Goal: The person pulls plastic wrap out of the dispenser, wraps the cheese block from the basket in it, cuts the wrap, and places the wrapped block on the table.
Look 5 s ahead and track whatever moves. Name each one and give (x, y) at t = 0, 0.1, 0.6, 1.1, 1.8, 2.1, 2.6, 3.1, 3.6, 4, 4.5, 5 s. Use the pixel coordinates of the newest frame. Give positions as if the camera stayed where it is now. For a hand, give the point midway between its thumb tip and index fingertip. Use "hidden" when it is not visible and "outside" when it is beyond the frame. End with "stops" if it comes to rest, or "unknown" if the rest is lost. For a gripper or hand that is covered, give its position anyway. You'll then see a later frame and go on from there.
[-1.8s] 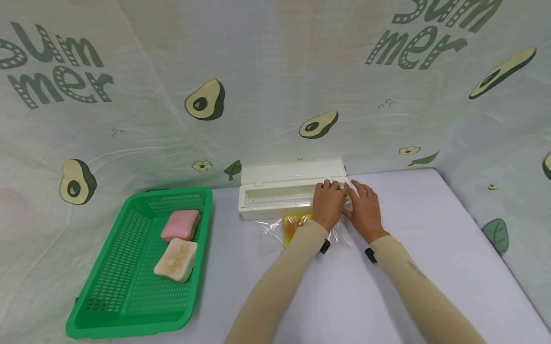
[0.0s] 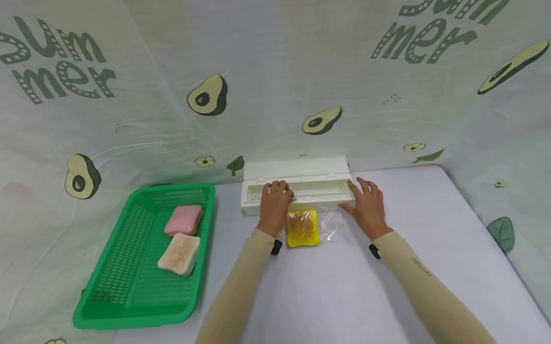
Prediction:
yellow cheese block: (302, 228) (302, 228) (302, 228) (302, 228) (302, 228) (302, 228) (302, 228) (302, 234) (303, 237) (303, 238) (302, 240) (304, 246)
small green slide cutter: (293, 199) (283, 198) (253, 201) (246, 202) hidden hidden hidden (246, 202) stops
clear plastic wrap sheet: (306, 226) (306, 226) (306, 226) (306, 226) (306, 226) (306, 226) (302, 227) (302, 232) (302, 236) (303, 238) (302, 240) (309, 254)
left hand: (294, 199) (284, 199) (254, 201) (245, 201) (265, 205) (263, 206) (264, 217) (260, 229) (260, 229) (284, 228) (299, 244) (299, 244)
right hand: (349, 194) (350, 194) (349, 194) (350, 194) (348, 197) (343, 202) (342, 215) (348, 226) (350, 229) (326, 230) (311, 246) (324, 250)

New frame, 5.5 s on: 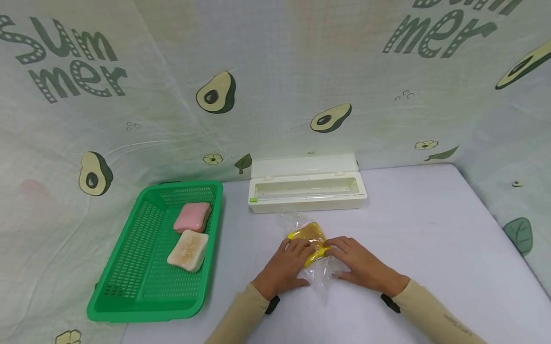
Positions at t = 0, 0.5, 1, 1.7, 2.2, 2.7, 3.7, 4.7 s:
yellow cheese block: (308, 243) (308, 242) (308, 244) (308, 244) (307, 244) (308, 252) (310, 254) (310, 256)
clear plastic wrap sheet: (312, 252) (309, 244) (307, 241) (307, 240) (307, 240) (307, 246) (308, 245) (310, 255)
left hand: (314, 271) (312, 263) (303, 252) (302, 250) (303, 258) (304, 264) (294, 235) (303, 262)
right hand: (332, 269) (330, 252) (322, 241) (321, 245) (320, 255) (322, 260) (318, 225) (321, 256)

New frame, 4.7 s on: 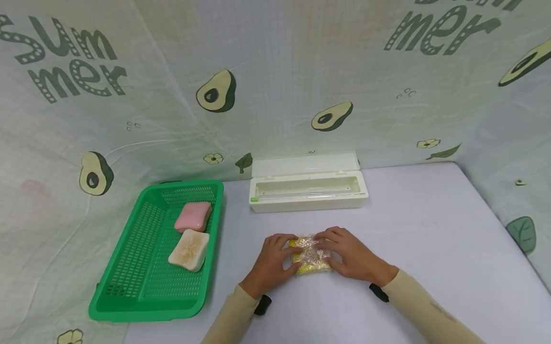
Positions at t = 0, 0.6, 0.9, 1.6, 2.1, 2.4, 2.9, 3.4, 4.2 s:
yellow cheese block: (311, 255) (311, 255) (310, 255) (310, 254) (323, 259) (324, 257) (321, 253) (339, 248) (389, 233)
clear plastic wrap sheet: (311, 254) (311, 254) (310, 254) (310, 254) (323, 259) (324, 257) (321, 253) (339, 248) (389, 233)
left hand: (304, 261) (307, 269) (306, 269) (306, 268) (311, 253) (311, 245) (315, 262) (330, 253) (377, 244)
right hand: (322, 256) (322, 267) (323, 266) (323, 262) (333, 245) (334, 240) (332, 257) (352, 251) (404, 237)

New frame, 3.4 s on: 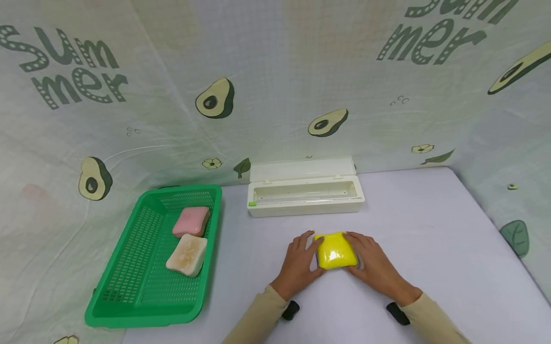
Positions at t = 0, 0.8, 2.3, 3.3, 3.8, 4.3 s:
yellow cheese block: (336, 251) (385, 236) (414, 236) stops
clear plastic wrap sheet: (336, 251) (385, 236) (414, 236) stops
left hand: (327, 257) (373, 247) (322, 224) (275, 204) stops
right hand: (349, 255) (400, 240) (383, 224) (333, 199) (336, 202) (336, 196)

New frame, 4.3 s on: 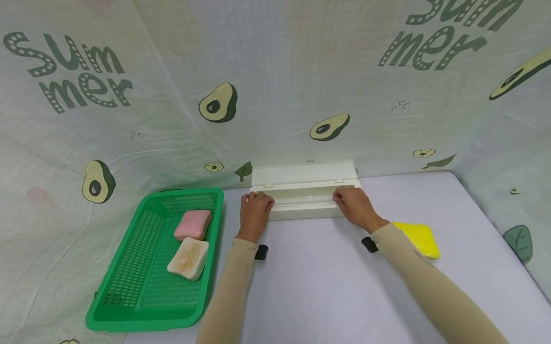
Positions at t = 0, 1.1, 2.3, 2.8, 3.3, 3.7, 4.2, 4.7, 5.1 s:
left hand: (274, 204) (269, 202) (270, 199) (265, 198) stops
right hand: (337, 200) (339, 205) (348, 198) (347, 202) (348, 195) (349, 189) (352, 194) (355, 193) (357, 193)

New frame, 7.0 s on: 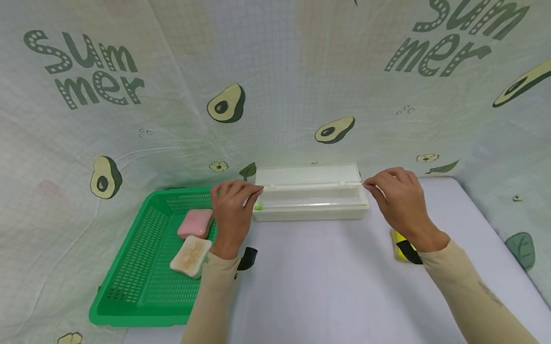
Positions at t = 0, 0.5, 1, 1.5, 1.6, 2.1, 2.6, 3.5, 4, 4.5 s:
clear plastic wrap sheet: (313, 194) (313, 192) (314, 191) (314, 190) (315, 190) (316, 187) (317, 183) (320, 195) (318, 252) (317, 272)
left hand: (262, 190) (259, 185) (256, 182) (253, 180) (253, 179) (249, 174) (244, 164) (241, 187) (256, 294) (272, 333)
right hand: (373, 187) (378, 184) (383, 181) (389, 178) (390, 176) (396, 170) (403, 160) (421, 182) (401, 285) (377, 334)

